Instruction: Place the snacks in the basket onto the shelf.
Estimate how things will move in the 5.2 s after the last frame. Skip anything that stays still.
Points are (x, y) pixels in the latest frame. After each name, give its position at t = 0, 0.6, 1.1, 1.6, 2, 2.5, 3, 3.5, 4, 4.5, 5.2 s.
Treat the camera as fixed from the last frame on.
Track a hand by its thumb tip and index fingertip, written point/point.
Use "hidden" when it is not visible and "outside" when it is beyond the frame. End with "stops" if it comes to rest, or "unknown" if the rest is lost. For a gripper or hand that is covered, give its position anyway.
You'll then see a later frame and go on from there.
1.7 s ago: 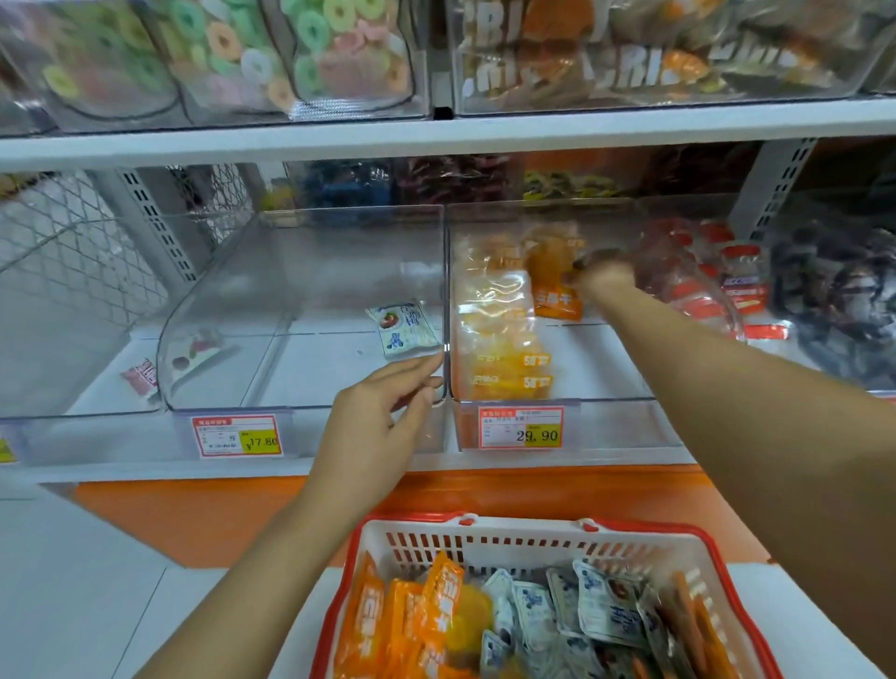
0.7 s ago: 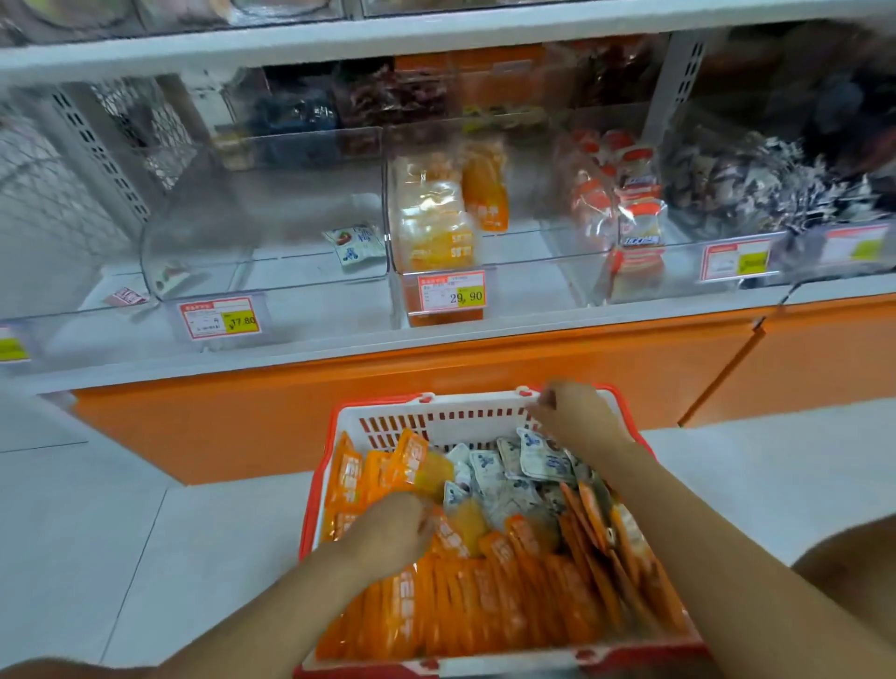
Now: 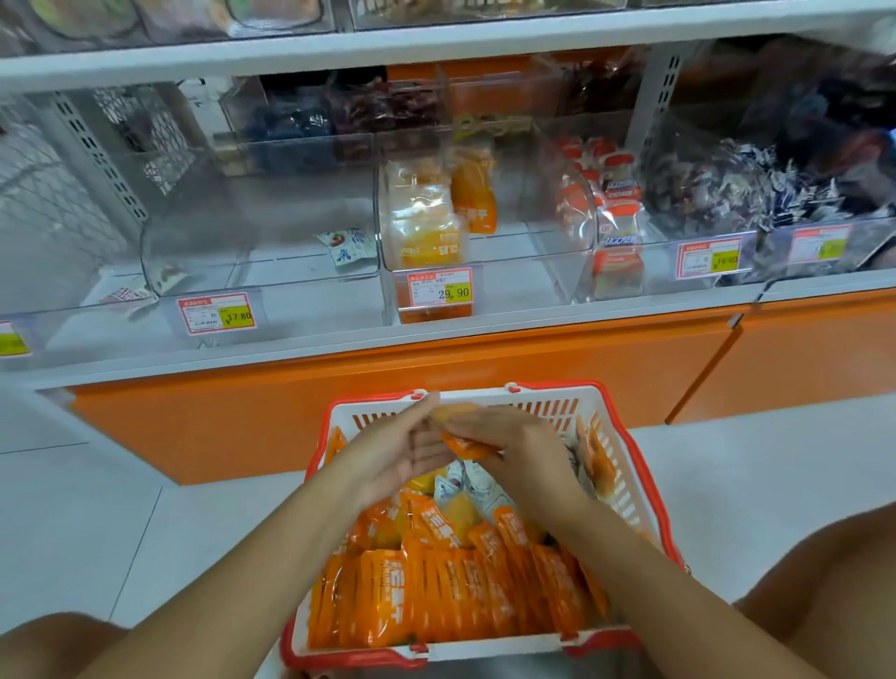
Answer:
orange dried mango packet: (462, 430) (495, 226) (485, 185) (476, 197) (482, 199) (477, 192) (478, 199) (478, 199) (478, 199) (478, 199) hidden
orange dried mango packet: hidden hidden hidden hidden hidden hidden hidden hidden (490, 474) (434, 386) (501, 183)
left hand: (441, 398)/(460, 418) (391, 265)/(393, 247) (371, 283)/(375, 248) (368, 292)/(375, 273) (379, 292)/(374, 237) (379, 289)/(370, 231) (382, 318)/(378, 272) (408, 521)/(405, 517) (431, 496)/(417, 526) (430, 377)/(438, 393) (378, 283)/(374, 247)
right hand: (455, 451)/(438, 422) (502, 225)/(499, 228) (494, 180)/(511, 179) (483, 190)/(499, 177) (487, 210)/(518, 189) (475, 218)/(500, 179) (490, 176)/(498, 188) (535, 467)/(540, 449) (505, 464)/(497, 449) (472, 331)/(486, 368) (511, 184)/(521, 178)

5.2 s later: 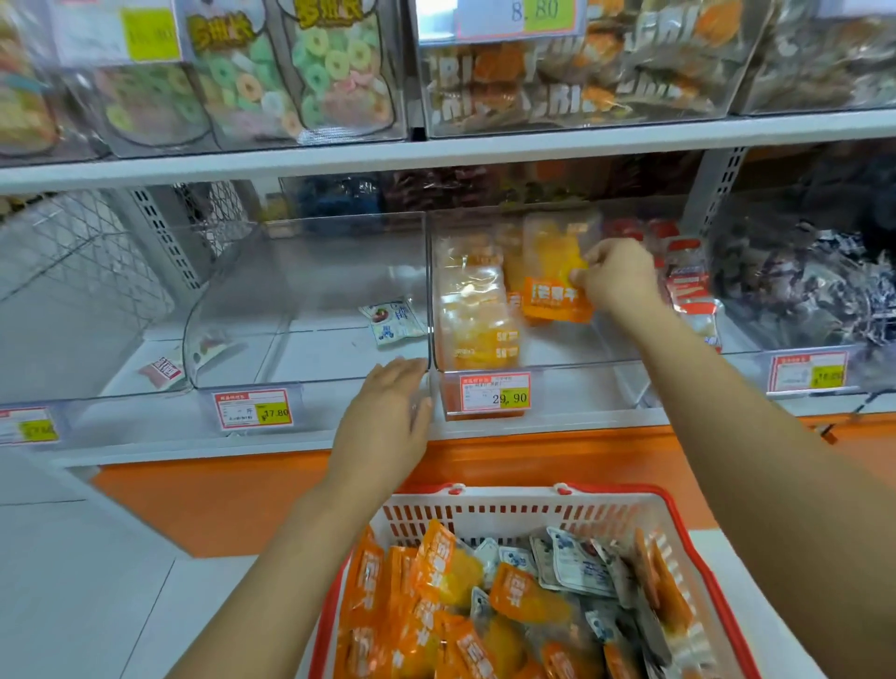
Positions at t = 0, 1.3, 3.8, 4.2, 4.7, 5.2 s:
orange dried mango packet: (559, 269) (536, 298) hidden hidden hidden hidden
left hand: (428, 387)/(424, 344) (481, 573)/(483, 568) (434, 399)/(446, 352) (436, 407)/(450, 358) (465, 553)/(466, 532) (451, 643)/(448, 627)
right hand: (571, 274)/(582, 266) (590, 482)/(598, 481) (537, 288)/(554, 290) (545, 280)/(554, 290) (601, 479)/(605, 500) (633, 576)/(630, 557)

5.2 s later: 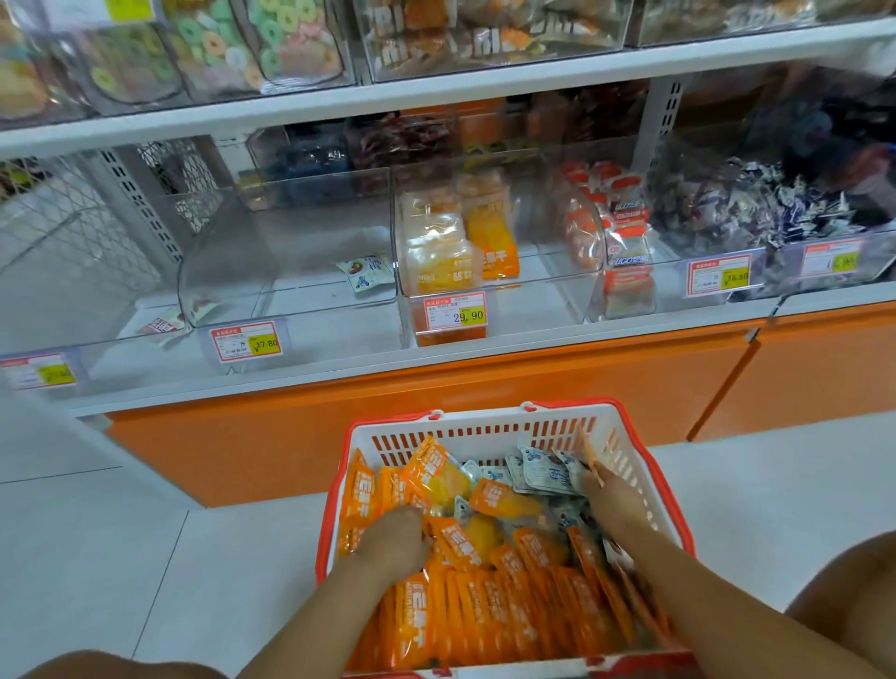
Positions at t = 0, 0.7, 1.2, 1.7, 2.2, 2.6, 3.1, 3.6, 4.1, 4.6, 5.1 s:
orange dried mango packet: hidden hidden (557, 453) (459, 420) (488, 364) (516, 209) (492, 243) stops
orange dried mango packet: (505, 503) (505, 503) (505, 503) (505, 503) (505, 503) (505, 503) (505, 503) (505, 503) (497, 503) (493, 513) (480, 437)
left hand: (435, 530)/(433, 522) (444, 472)/(452, 478) (443, 512)/(448, 504) (427, 416)/(439, 420) (422, 354)/(432, 339) (410, 324)/(397, 282) (410, 332)/(400, 287) (430, 365)/(403, 304) (421, 527)/(422, 535) (424, 534)/(423, 537) (444, 437)/(460, 458)
right hand: (589, 470)/(589, 459) (538, 410)/(537, 403) (562, 460)/(565, 441) (469, 431)/(448, 410) (496, 356)/(506, 359) (520, 211)/(532, 200) (495, 241)/(521, 233) (516, 229)/(532, 248) (487, 498)/(496, 499) (502, 523)/(518, 530) (479, 437)/(461, 431)

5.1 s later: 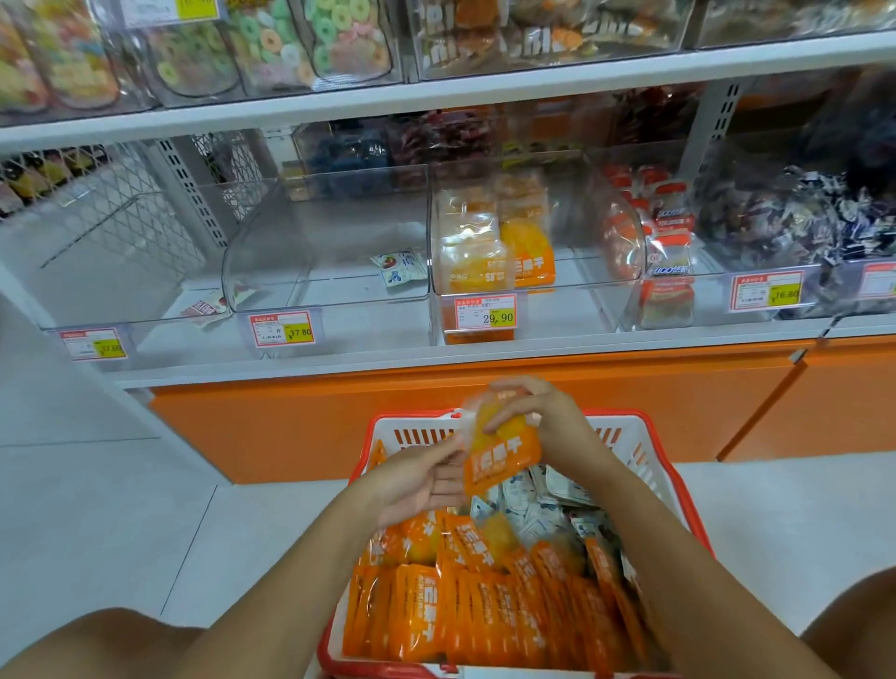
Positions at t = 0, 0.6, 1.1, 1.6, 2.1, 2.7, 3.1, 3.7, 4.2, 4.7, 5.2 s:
orange dried mango packet: (501, 440) (521, 282) (540, 235) (529, 247) (530, 254) (530, 254) (530, 254) (530, 254) (530, 254) hidden hidden
orange dried mango packet: hidden hidden hidden hidden hidden hidden (506, 505) (479, 361) (576, 194) (537, 240) (529, 245)
left hand: (466, 437)/(480, 459) (457, 305)/(454, 284) (427, 312)/(421, 263) (425, 311)/(422, 261) (459, 417)/(467, 399) (441, 567)/(426, 578) (469, 488)/(446, 531) (475, 359)/(481, 368) (449, 327)/(442, 284) (440, 318)/(444, 278) (446, 317)/(443, 271)
right hand: (500, 439)/(483, 432) (535, 290)/(539, 288) (542, 235)/(548, 226) (531, 249)/(554, 249) (517, 322)/(546, 348) (542, 593)/(551, 599) (516, 499)/(514, 511) (507, 361)/(511, 340) (585, 202)/(591, 204) (534, 247)/(559, 243) (521, 266)/(541, 264)

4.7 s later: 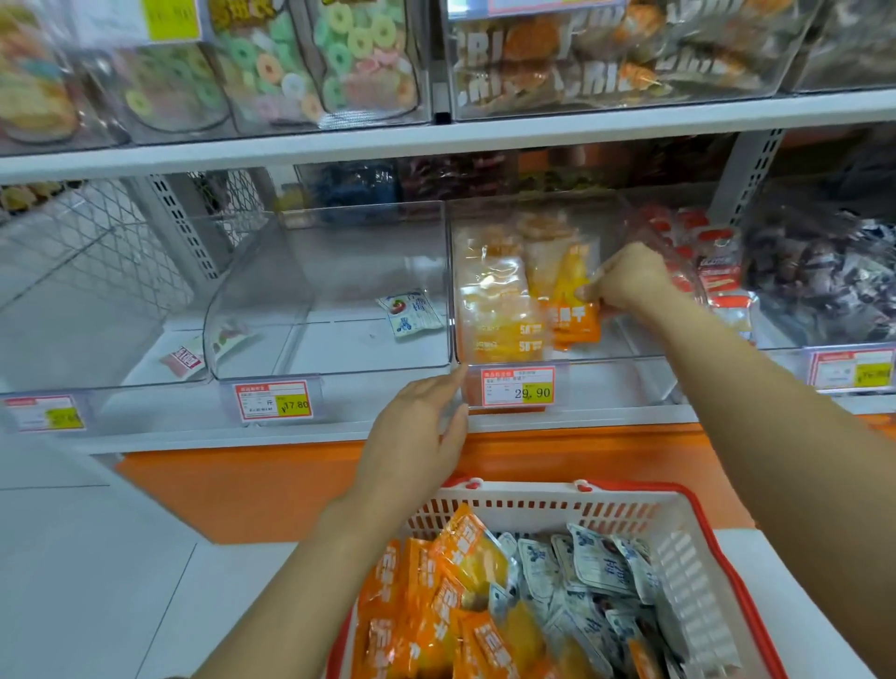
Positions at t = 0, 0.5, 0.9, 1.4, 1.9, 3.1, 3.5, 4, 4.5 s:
orange dried mango packet: (573, 294) (562, 297) (562, 293) (568, 317) (568, 317) (568, 317) (568, 317) hidden hidden
orange dried mango packet: hidden hidden hidden hidden hidden (639, 261) (607, 287) (575, 309) (562, 312)
left hand: (467, 397)/(471, 346) (474, 398)/(471, 339) (476, 401)/(470, 340) (470, 486)/(465, 430) outside/(435, 675) (472, 392)/(471, 337) (470, 378)/(458, 315) (475, 382)/(460, 315) (478, 429)/(464, 359)
right hand: (568, 299)/(594, 295) (550, 319)/(572, 315) (552, 307)/(589, 287) (584, 298)/(617, 279) (556, 620)/(522, 609) (641, 276)/(643, 259) (635, 293)/(637, 275) (568, 282)/(565, 276) (559, 267)/(574, 270)

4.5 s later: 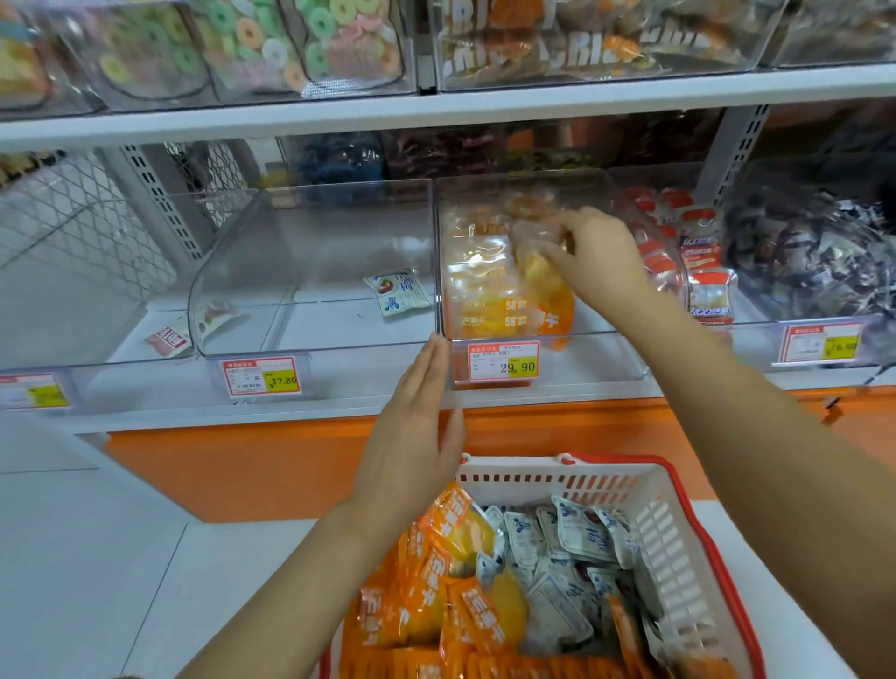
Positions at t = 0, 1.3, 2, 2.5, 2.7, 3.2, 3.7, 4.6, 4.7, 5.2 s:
orange dried mango packet: (461, 526) (484, 524) (599, 241) (550, 294) (550, 289) (548, 297) (552, 303) stops
left hand: (464, 402)/(450, 333) (450, 517)/(435, 460) (474, 340)/(459, 288) (466, 358)/(439, 294) (471, 352)/(436, 287) (474, 357)/(438, 289) (466, 368)/(444, 303) (447, 632)/(437, 637) (454, 600)/(435, 632) (497, 473)/(510, 492)
right hand: (545, 244)/(559, 247) (493, 510)/(493, 493) (597, 269)/(605, 266) (543, 316)/(552, 306) (535, 309)/(561, 284) (545, 312)/(558, 269) (559, 262)/(579, 239) (620, 635)/(617, 625) (600, 587)/(599, 593) (588, 474)/(532, 454)

